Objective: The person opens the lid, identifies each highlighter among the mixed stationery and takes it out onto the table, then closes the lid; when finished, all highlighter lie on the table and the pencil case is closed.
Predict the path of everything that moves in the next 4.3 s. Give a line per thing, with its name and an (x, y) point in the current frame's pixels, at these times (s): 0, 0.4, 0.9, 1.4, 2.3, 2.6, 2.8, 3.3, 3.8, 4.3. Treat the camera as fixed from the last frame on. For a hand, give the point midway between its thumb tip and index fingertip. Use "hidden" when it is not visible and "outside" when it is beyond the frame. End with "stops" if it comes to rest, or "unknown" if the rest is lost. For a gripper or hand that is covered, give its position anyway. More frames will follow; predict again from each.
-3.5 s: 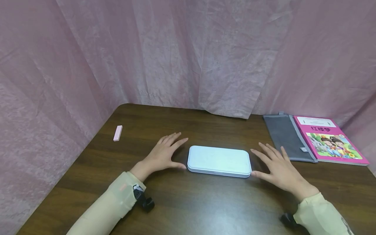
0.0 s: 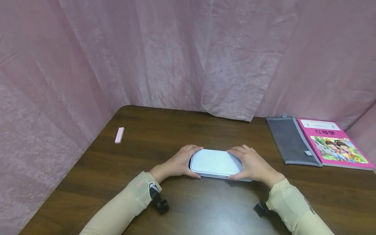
pale blue hinged pencil case: (220, 164) (221, 164) (221, 164) (221, 164) (222, 164) (223, 164) (223, 164) (223, 163) (223, 159) (223, 156)
left hand: (201, 161) (201, 162) (201, 162) (201, 161) (193, 160) (191, 159) (190, 160) (193, 163) stops
right hand: (224, 164) (225, 164) (225, 163) (226, 161) (228, 161) (231, 158) (234, 154) (238, 147) (242, 139) (242, 137)

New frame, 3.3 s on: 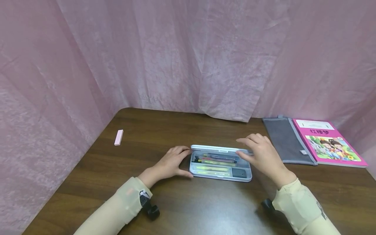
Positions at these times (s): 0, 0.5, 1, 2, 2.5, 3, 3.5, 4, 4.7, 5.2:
pale blue hinged pencil case: (221, 163) (221, 159) stops
right hand: (235, 147) (238, 139) (239, 137) (237, 137) (233, 139) (231, 143) (231, 142) (234, 139) (238, 147) (237, 156)

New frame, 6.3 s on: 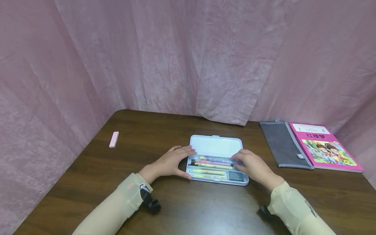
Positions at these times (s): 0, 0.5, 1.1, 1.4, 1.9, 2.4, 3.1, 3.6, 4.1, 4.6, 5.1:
blue highlighter: (218, 159) (219, 159) (220, 159) (225, 158) (235, 159) (246, 159) (261, 161) (267, 165) (268, 169) stops
right hand: (231, 163) (231, 163) (233, 161) (237, 160) (245, 162) (256, 162) (274, 166) (280, 170) stops

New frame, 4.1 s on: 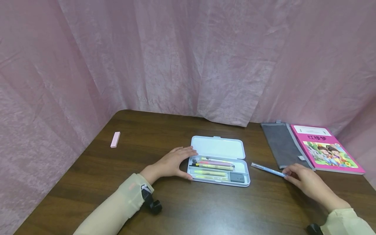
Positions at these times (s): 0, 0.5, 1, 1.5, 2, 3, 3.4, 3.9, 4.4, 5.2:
blue highlighter: (270, 170) (270, 171) (269, 172) (280, 179) stops
pink highlighter: (217, 163) (217, 163) (217, 163) (217, 163) (217, 163) (217, 163) (217, 164) (217, 164) (219, 161) (233, 151)
right hand: (281, 175) (281, 175) (281, 174) (276, 164) (257, 158) (224, 164) (222, 166) (222, 166) (225, 163) (242, 154)

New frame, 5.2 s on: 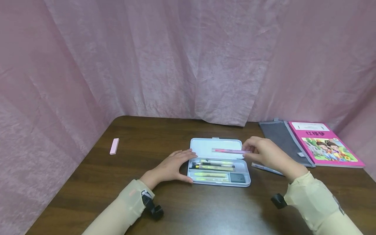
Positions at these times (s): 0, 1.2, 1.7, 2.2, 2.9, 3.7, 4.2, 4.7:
pink highlighter: (231, 151) (260, 159) (266, 168) (268, 173) (269, 174) (275, 181) stops
right hand: (241, 154) (270, 162) (278, 172) (280, 177) (280, 179) (279, 175) (271, 164) (260, 157)

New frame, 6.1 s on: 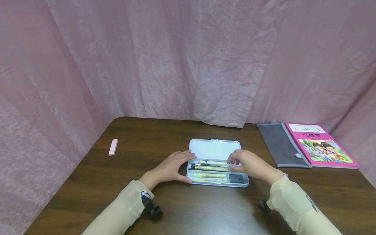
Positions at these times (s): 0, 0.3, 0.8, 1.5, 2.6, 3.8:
pale yellow highlighter: (216, 168) (216, 168) (216, 169) (216, 169) (219, 166) (243, 161)
right hand: (227, 167) (224, 169) (222, 170) (223, 171) (226, 167) (251, 164)

